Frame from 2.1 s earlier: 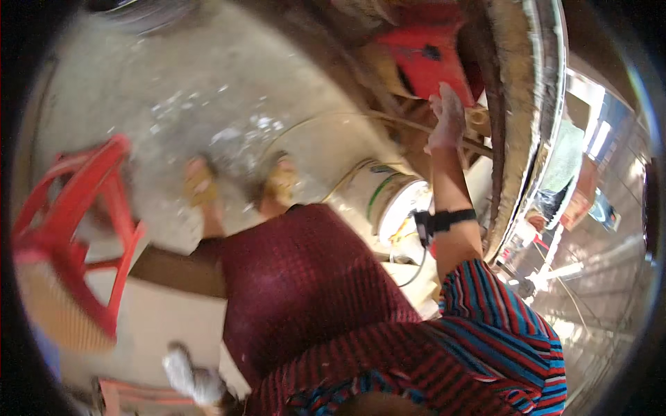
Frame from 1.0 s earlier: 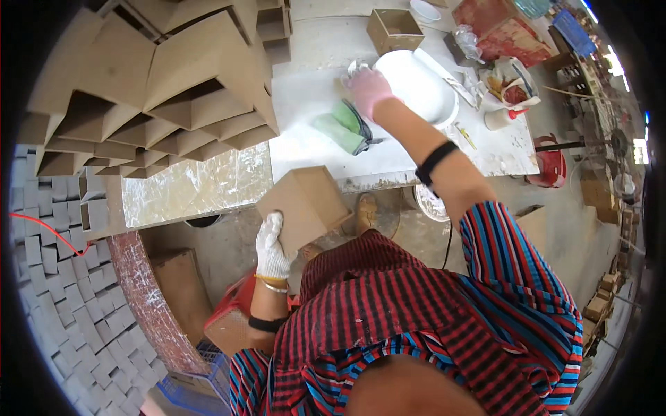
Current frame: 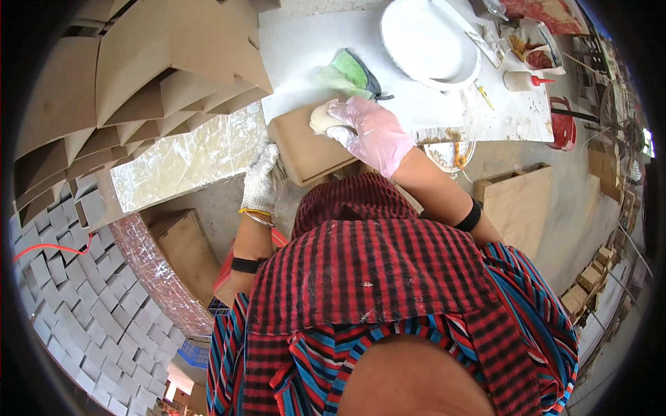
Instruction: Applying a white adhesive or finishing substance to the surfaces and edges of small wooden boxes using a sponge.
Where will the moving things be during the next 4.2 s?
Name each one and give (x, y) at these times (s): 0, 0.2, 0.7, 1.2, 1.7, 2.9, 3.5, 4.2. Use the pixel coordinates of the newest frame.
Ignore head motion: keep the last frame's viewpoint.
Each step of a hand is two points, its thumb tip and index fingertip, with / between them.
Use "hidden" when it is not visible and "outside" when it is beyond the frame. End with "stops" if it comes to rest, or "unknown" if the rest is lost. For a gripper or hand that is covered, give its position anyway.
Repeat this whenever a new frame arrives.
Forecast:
small open wooden box: (310, 142) (307, 144) (308, 142) (310, 136) (314, 134) (314, 130) (316, 128) (310, 133)
beige sponge: (326, 118) (315, 115) (302, 124) (307, 140) (312, 125) (317, 117) (325, 95) (285, 116)
left hand: (273, 147)/(275, 132) (277, 148)/(275, 129) (276, 142)/(277, 121) (276, 138)/(276, 120) stops
right hand: (336, 130)/(334, 109) (320, 124)/(320, 104) (314, 135)/(300, 120) (319, 151)/(306, 146) (327, 126)/(321, 115) (315, 128)/(312, 114) (328, 103)/(333, 86) (294, 126)/(280, 114)

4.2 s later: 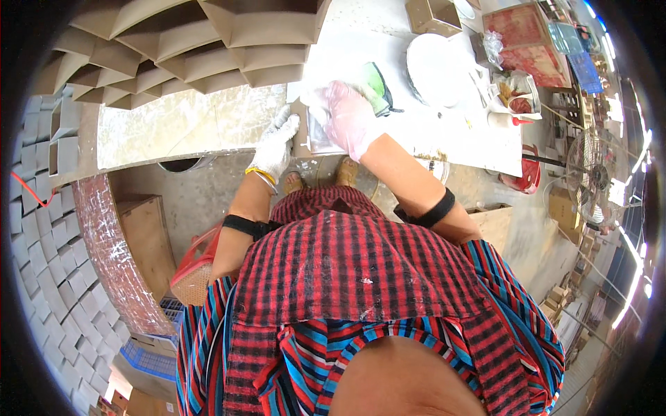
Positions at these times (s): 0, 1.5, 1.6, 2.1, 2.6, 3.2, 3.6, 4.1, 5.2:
small open wooden box: (321, 127) (328, 123) (327, 123) (336, 118) (341, 106) (343, 107) (343, 109) (341, 109) (331, 112)
beige sponge: (315, 99) (366, 123) (366, 144) (397, 109) (381, 100) (386, 99) (383, 105) (366, 89) (338, 125)
left hand: (293, 119)/(291, 107) (293, 118)/(292, 105) (291, 119)/(290, 105) (308, 106)/(304, 97) (321, 81)/(301, 78) (327, 84)/(304, 82) (328, 86)/(305, 83) (324, 87)/(305, 82) (305, 97)/(299, 91)
right hand: (321, 110)/(310, 97) (372, 142)/(367, 127) (371, 154)/(366, 142) (398, 115)/(398, 103) (387, 110)/(380, 94) (391, 102)/(386, 96) (393, 108)/(383, 104) (375, 92)/(371, 76) (338, 136)/(327, 127)

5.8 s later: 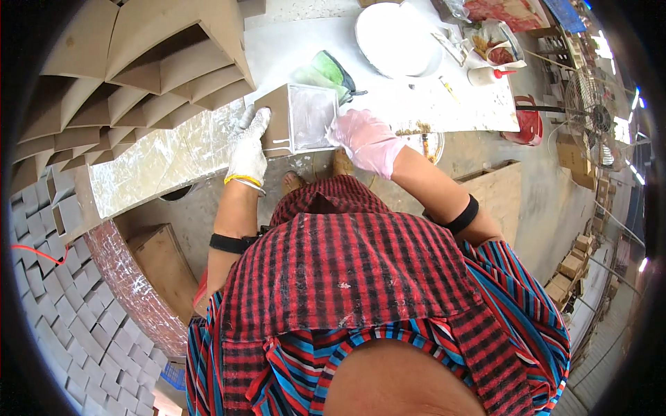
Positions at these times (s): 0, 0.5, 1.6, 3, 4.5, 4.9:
small open wooden box: (298, 120) (299, 120) (275, 142) (298, 75) (305, 92) (306, 95)
beige sponge: (335, 133) (322, 108) (314, 39) stops
green cloth with dark edge: (327, 75) (327, 75) (313, 76) (335, 103) (352, 79) (303, 64)
left hand: (266, 111)/(260, 104) (266, 114)/(261, 107) (239, 147)/(235, 135) (318, 104)/(317, 83) (317, 129)/(318, 105) (318, 130)/(316, 105)
right hand: (346, 137)/(342, 135) (335, 109)/(327, 112) (316, 85)/(317, 65) (384, 80)/(380, 36) (365, 97)/(340, 72) (315, 62)/(298, 61)

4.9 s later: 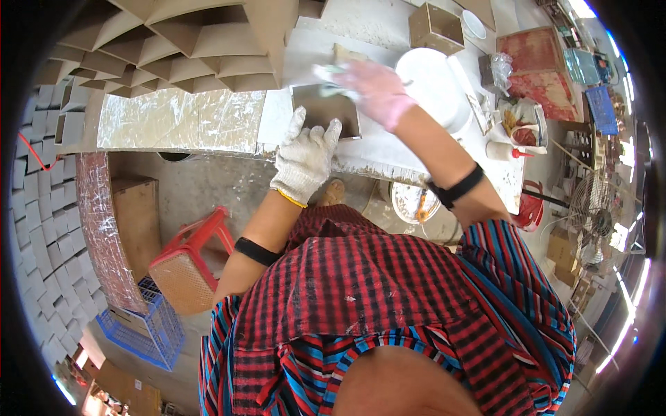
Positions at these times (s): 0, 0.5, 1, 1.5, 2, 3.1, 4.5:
small open wooden box: (326, 110) (326, 107) (329, 96) (324, 106) (324, 108) (322, 106) (341, 116)
green cloth with dark edge: (335, 80) (365, 83) (296, 114) (299, 141) (355, 133) (350, 125) (427, 122)
left hand: (324, 147)/(332, 123) (326, 145)/(333, 123) (320, 147)/(296, 127) (314, 142)/(294, 117) (311, 144)/(302, 99) (300, 145)/(301, 110) (334, 132)/(328, 122)
right hand: (347, 83)/(332, 75) (382, 92)/(362, 73) (318, 124)/(294, 113) (318, 148)/(310, 125) (380, 142)/(350, 131) (363, 139)/(341, 121) (426, 124)/(431, 105)

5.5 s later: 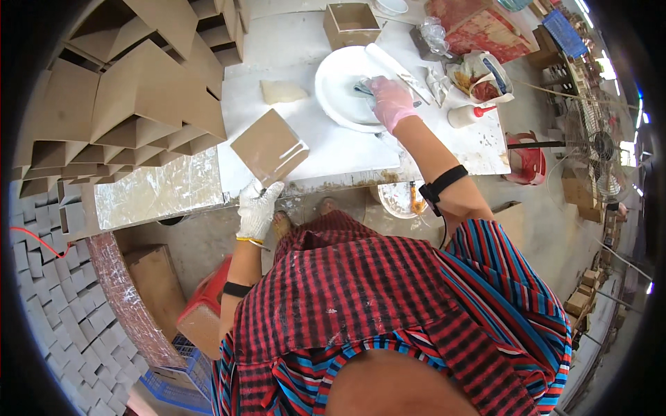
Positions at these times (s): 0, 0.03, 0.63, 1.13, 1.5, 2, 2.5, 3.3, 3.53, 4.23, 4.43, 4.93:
small open wooden box: (270, 149) (269, 149) (271, 147) (275, 97) (288, 75) (251, 108) (229, 119) (262, 130) (257, 134) (265, 132) (293, 153) (277, 159)
green cloth with dark edge: (365, 89) (365, 90) (388, 92) (332, 109) (299, 97) (321, 60) (284, 120) (273, 66) (257, 112) (225, 213) (246, 52) (247, 48)
left hand: (279, 185)/(276, 177) (280, 187)/(276, 179) (250, 151)/(264, 141) (242, 97)/(272, 77) (226, 89)/(276, 61) (197, 102)/(241, 75) (194, 114)/(229, 90) (191, 115)/(228, 98) (194, 108)/(237, 97) (223, 109)/(265, 105) (246, 117)/(277, 110) (228, 135)/(252, 126)
right hand: (378, 101)/(372, 86) (379, 102)/(371, 87) (386, 88)/(390, 77) (330, 126)/(330, 82) (318, 116)/(294, 75) (314, 97)/(311, 49) (297, 156)/(261, 128) (292, 114)/(227, 108) (292, 123)/(236, 112) (253, 195)/(196, 205) (269, 75)/(224, 43) (248, 70)/(220, 26)

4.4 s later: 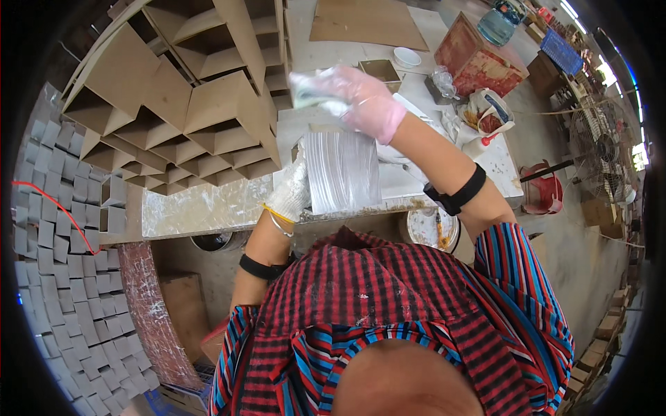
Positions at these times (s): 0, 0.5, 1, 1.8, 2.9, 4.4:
small open wooden box: (338, 172) (327, 175) (330, 167) (299, 125) (309, 152) (314, 157)
green cloth with dark edge: (314, 92) (316, 89) (348, 98) (333, 147) (334, 131) (304, 193)
left hand: (305, 141)/(325, 141) (291, 154)/(307, 151) (297, 161)/(313, 151) (275, 128)/(294, 112) (268, 131)/(300, 121) (283, 136)/(309, 134)
right hand: (327, 108)/(303, 84) (316, 103)/(298, 73) (352, 104)/(348, 83) (350, 166)/(327, 150) (336, 146)/(315, 113) (324, 192)/(289, 190)

